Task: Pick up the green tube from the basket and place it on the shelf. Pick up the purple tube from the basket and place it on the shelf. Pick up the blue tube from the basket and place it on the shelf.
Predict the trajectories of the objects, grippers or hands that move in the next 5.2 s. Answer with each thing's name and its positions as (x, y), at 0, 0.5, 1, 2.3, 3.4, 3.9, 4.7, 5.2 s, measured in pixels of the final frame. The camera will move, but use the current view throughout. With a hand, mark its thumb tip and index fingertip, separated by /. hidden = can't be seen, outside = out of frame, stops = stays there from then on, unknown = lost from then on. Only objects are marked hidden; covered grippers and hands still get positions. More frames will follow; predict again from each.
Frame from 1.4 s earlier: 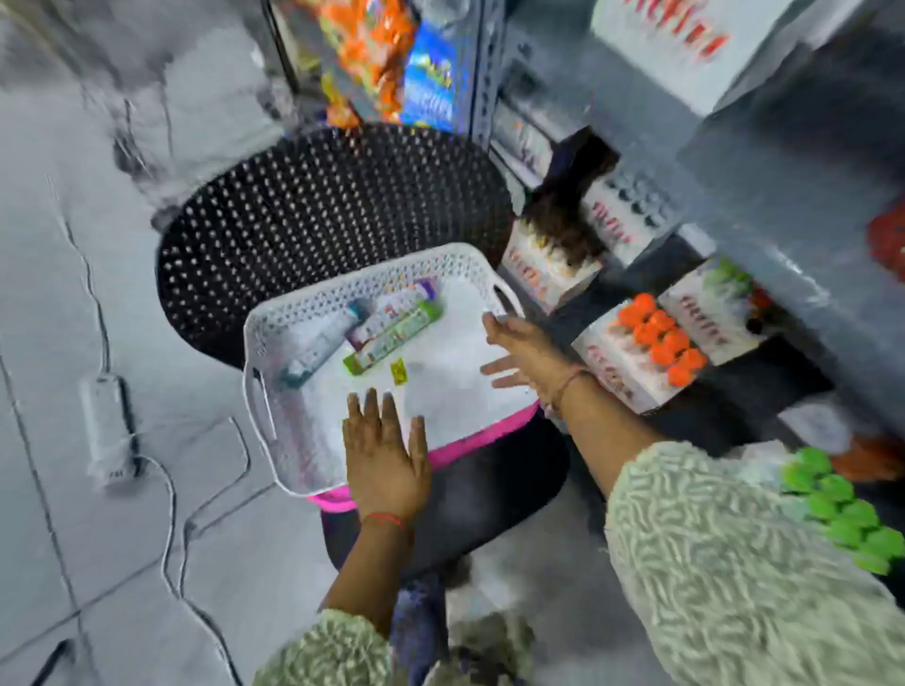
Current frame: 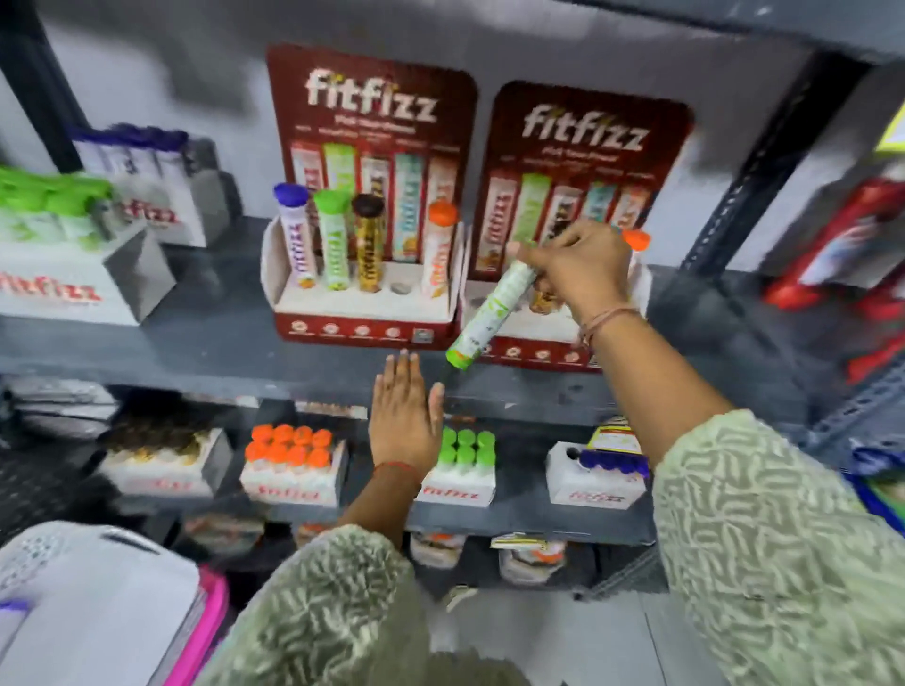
green fitfizz tube: (492, 314) (529, 258) (526, 261) hidden (515, 265) stops
purple-capped fitfizz tube: (9, 622) hidden hidden outside (500, 234) (496, 254) hidden hidden
left hand: (440, 378)/(409, 366) (445, 383)/(411, 375) (448, 385)/(414, 368) outside (432, 385)/(411, 382) (441, 368)/(420, 364) (48, 658)/(21, 657) outside
right hand: (504, 246)/(549, 257) (527, 209)/(539, 207) (521, 245)/(508, 214) outside/(14, 596) (519, 196)/(504, 180) (510, 235)/(492, 212) (124, 503)/(116, 511) outside

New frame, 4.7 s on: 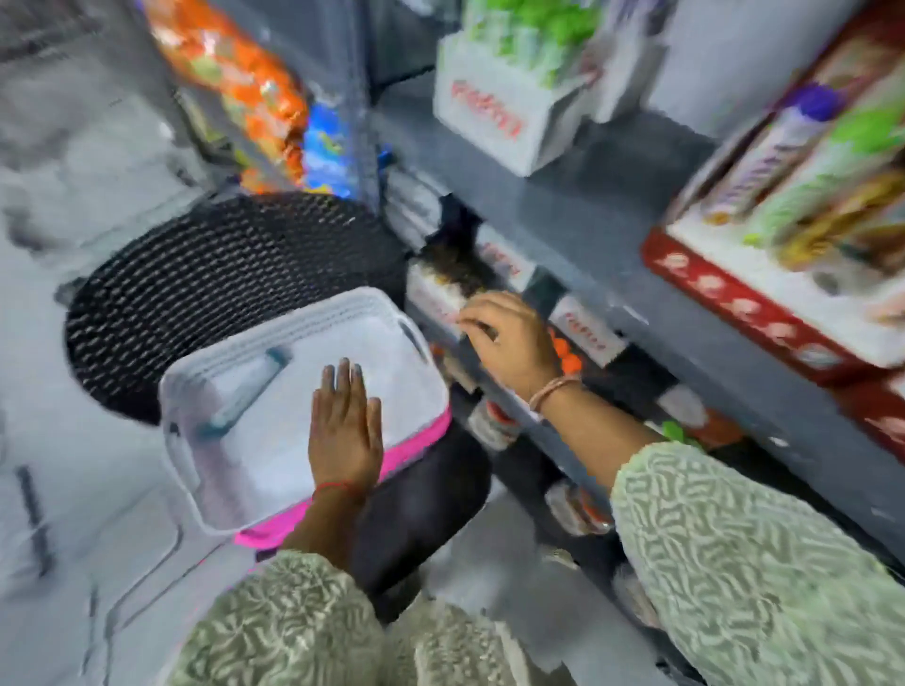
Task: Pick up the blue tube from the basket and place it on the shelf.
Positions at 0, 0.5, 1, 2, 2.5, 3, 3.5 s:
blue fitfizz tube: (246, 395) (246, 393) (409, 339) outside outside outside outside
left hand: (375, 392)/(356, 374) (295, 447)/(281, 435) (346, 412)/(332, 417) (736, 365)/(700, 339) (759, 361)/(712, 332) (754, 372)/(732, 316) (759, 372)/(740, 315)
right hand: (466, 325)/(458, 326) (284, 365)/(264, 345) (443, 321)/(430, 298) outside outside outside outside

